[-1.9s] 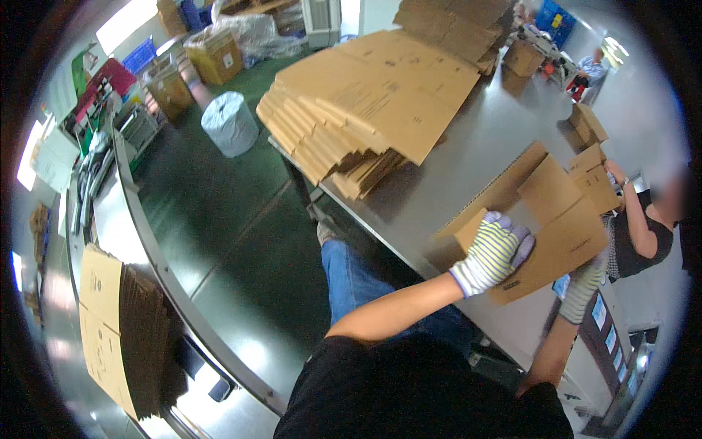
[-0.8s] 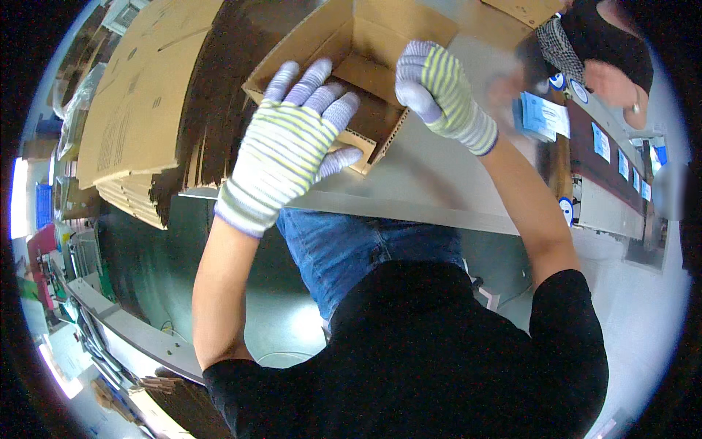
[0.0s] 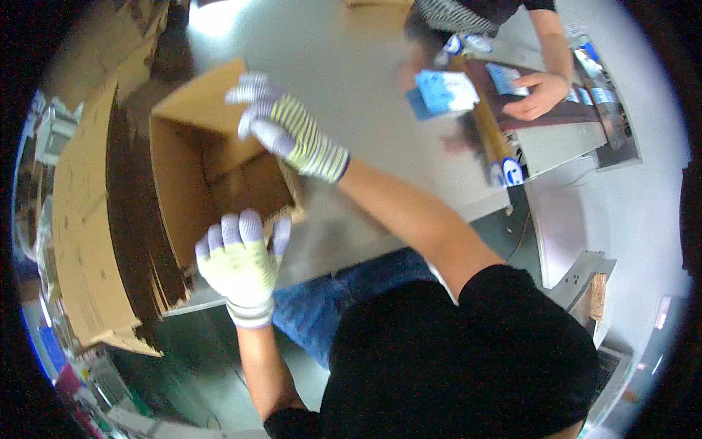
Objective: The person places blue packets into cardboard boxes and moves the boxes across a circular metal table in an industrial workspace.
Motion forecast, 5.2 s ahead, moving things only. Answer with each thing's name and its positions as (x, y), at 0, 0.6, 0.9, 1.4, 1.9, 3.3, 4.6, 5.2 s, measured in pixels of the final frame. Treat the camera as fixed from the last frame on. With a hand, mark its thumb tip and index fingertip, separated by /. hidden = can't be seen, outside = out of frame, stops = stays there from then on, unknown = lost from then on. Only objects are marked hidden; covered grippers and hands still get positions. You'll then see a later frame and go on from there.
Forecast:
brown cardboard box: (222, 170) (220, 162) (218, 161) (216, 166) (218, 163) (218, 168) (234, 171) (235, 177)
bunch of blue and white packets: hidden hidden hidden (467, 87) (467, 87) (445, 92) (236, 207) (272, 214)
left hand: (282, 218)/(250, 214) (281, 217)/(250, 219) (278, 219)/(248, 219) (279, 220)/(249, 219) (281, 222)/(251, 218) (253, 237)/(235, 241) (311, 253)/(296, 255) (306, 259)/(290, 261)
right hand: (251, 130)/(246, 133) (249, 131)/(239, 138) (246, 134)/(241, 140) (249, 135)/(241, 140) (247, 132)/(241, 138) (454, 78)/(436, 63) (274, 190)/(238, 162) (358, 158)/(336, 123)

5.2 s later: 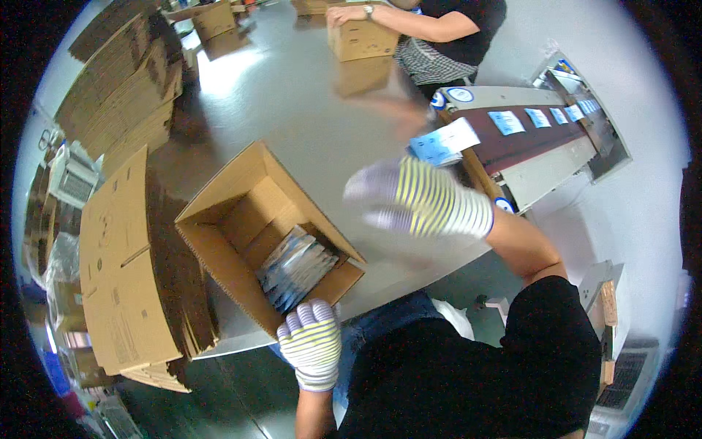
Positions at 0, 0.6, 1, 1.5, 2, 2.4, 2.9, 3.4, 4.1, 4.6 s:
brown cardboard box: (267, 236) (295, 198) (300, 183) (285, 192) (256, 235) (258, 254) (256, 245) (276, 224) (284, 212) (264, 224)
bunch of blue and white packets: (437, 148) (437, 148) (437, 148) (440, 169) (378, 177) (275, 242) stops
bunch of blue and white packets: hidden hidden hidden hidden hidden (438, 152) (438, 152) (438, 152) (438, 152) (422, 183)
left hand: (330, 305)/(316, 307) (306, 305)/(298, 290) (295, 298)/(294, 281) (297, 298)/(290, 279) (329, 309)/(322, 288) (347, 319)/(339, 301) (325, 307)/(316, 291) (312, 304)/(306, 287) (304, 303)/(294, 286) (304, 301)/(296, 286)
right hand: (370, 220)/(351, 193) (499, 123)/(496, 116) (453, 104)/(451, 110) (440, 179)/(440, 169) (386, 224)/(355, 182) (302, 286)/(259, 256) (403, 137)/(399, 110) (473, 137)/(476, 127) (467, 127)/(457, 112) (430, 194)/(424, 165)

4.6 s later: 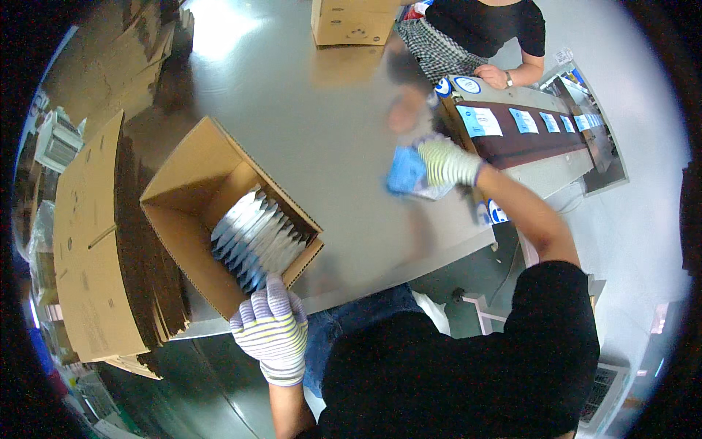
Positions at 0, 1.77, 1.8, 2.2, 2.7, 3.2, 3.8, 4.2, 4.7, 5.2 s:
brown cardboard box: (230, 216) (222, 29) (216, 22) outside stops
brown cardboard box: (97, 241) (97, 241) (97, 241) (93, 238) (292, 237) (263, 250) (268, 247) (262, 224) (242, 258) (263, 216)
bunch of blue and white packets: (418, 171) (206, 11) (206, 11) hidden hidden hidden hidden hidden hidden hidden
left hand: (278, 292)/(269, 275) (230, 330)/(211, 314) (216, 334)/(194, 319) (149, 331)/(124, 310) (203, 367)/(200, 344) (250, 376)/(181, 336) (286, 358)/(225, 298) (249, 290)/(217, 262) (256, 294)/(246, 288) (253, 301)/(244, 280)
right hand: (423, 183)/(420, 151) (224, 104)/(213, 66) (211, 120)/(202, 77) (256, 243)/(245, 214) (390, 118)/(378, 59) (327, 266)/(302, 257) (372, 320)/(305, 302) (294, 268)/(266, 241) (314, 202)/(302, 187) (288, 234)/(301, 144)

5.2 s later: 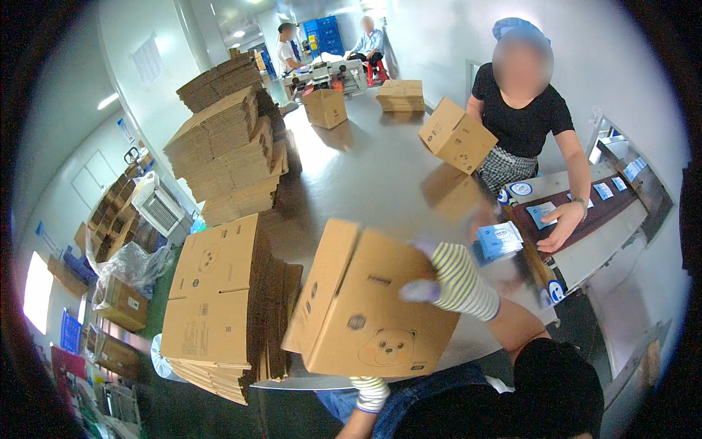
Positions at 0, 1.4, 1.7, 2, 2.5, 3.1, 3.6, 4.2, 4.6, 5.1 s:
brown cardboard box: (371, 302) (354, 318) (347, 321) (351, 318) (346, 321) (331, 304) stops
left hand: (354, 359)/(348, 347) (353, 383)/(354, 377) (356, 387)/(355, 382) (360, 381)/(357, 378) (362, 373)/(361, 372) (384, 340)/(372, 346) stops
right hand: (399, 289)/(404, 250) (507, 227)/(510, 157) (532, 226)/(537, 167) (531, 223)/(534, 170) (464, 275)/(463, 139) (378, 334)/(392, 328) (374, 335)/(388, 330) stops

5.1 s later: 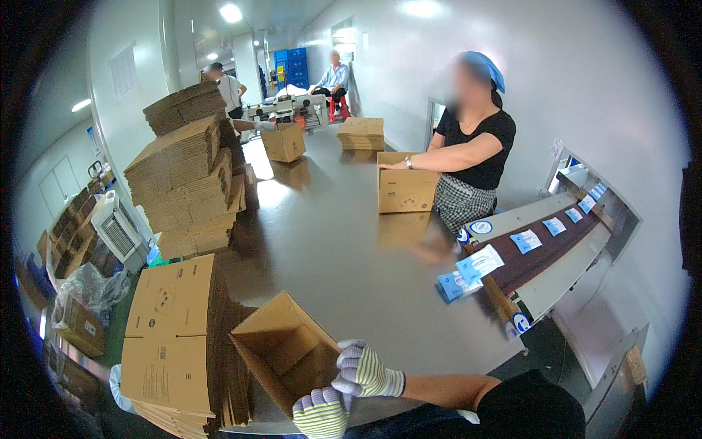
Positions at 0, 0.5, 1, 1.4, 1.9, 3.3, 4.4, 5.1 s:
brown cardboard box: (285, 353) (291, 354) (297, 352) (297, 353) (297, 351) (306, 344) (304, 354) (308, 351)
bunch of blue and white packets: (460, 284) (460, 284) (460, 284) (453, 278) (420, 344) (336, 388) stops
bunch of blue and white packets: hidden hidden hidden hidden hidden (455, 282) (457, 284) (399, 324)
left hand: (344, 392)/(331, 397) (338, 393)/(320, 400) (336, 391)/(319, 397) (333, 391)/(317, 397) (345, 392)/(328, 396) (342, 407)/(329, 411) (319, 409)/(311, 411) (345, 409)/(331, 415)
right hand: (334, 385)/(346, 380) (356, 380)/(352, 361) (458, 259)/(457, 252) (459, 281)/(452, 267) (434, 360)/(425, 330) (351, 390)/(339, 377) (464, 281)/(455, 271) (403, 351)/(389, 335)

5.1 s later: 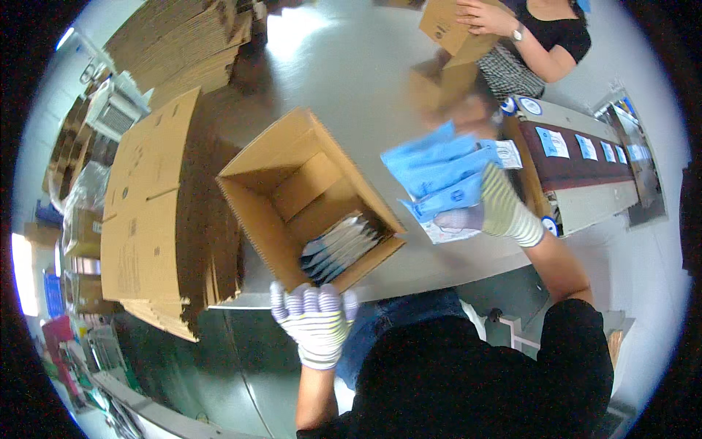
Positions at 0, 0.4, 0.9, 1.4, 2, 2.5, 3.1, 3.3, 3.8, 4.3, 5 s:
brown cardboard box: (309, 203) (294, 248) (327, 213) (336, 194) (353, 193) (344, 200) (308, 216) (303, 221) (253, 255) (304, 22) outside
bunch of blue and white packets: (444, 181) (314, 230) (323, 225) (323, 225) (323, 225) (323, 225) (323, 225) (323, 225) (323, 225) hidden hidden
bunch of blue and white packets: (502, 155) (502, 155) (502, 155) (502, 155) (502, 155) (495, 161) (444, 185) (433, 158) (301, 200) (301, 200) hidden
left hand: (349, 288)/(330, 296) (370, 307)/(354, 309) (350, 302)/(339, 301) (335, 295)/(327, 295) (345, 296)/(332, 298) (345, 296)/(331, 299) (343, 300)/(333, 301) (365, 300)/(351, 301) (353, 307)/(341, 304) (312, 301)/(296, 285) (201, 293)/(180, 282)
right hand: (440, 222)/(426, 195) (344, 258)/(299, 220) (497, 107)/(499, 77) (572, 141)/(573, 138) (531, 138)/(523, 124) (495, 172)/(497, 162) (443, 198)/(445, 164) (416, 201)/(402, 149) (384, 320)/(375, 275) (330, 59)/(329, 31) (323, 208)/(321, 184)

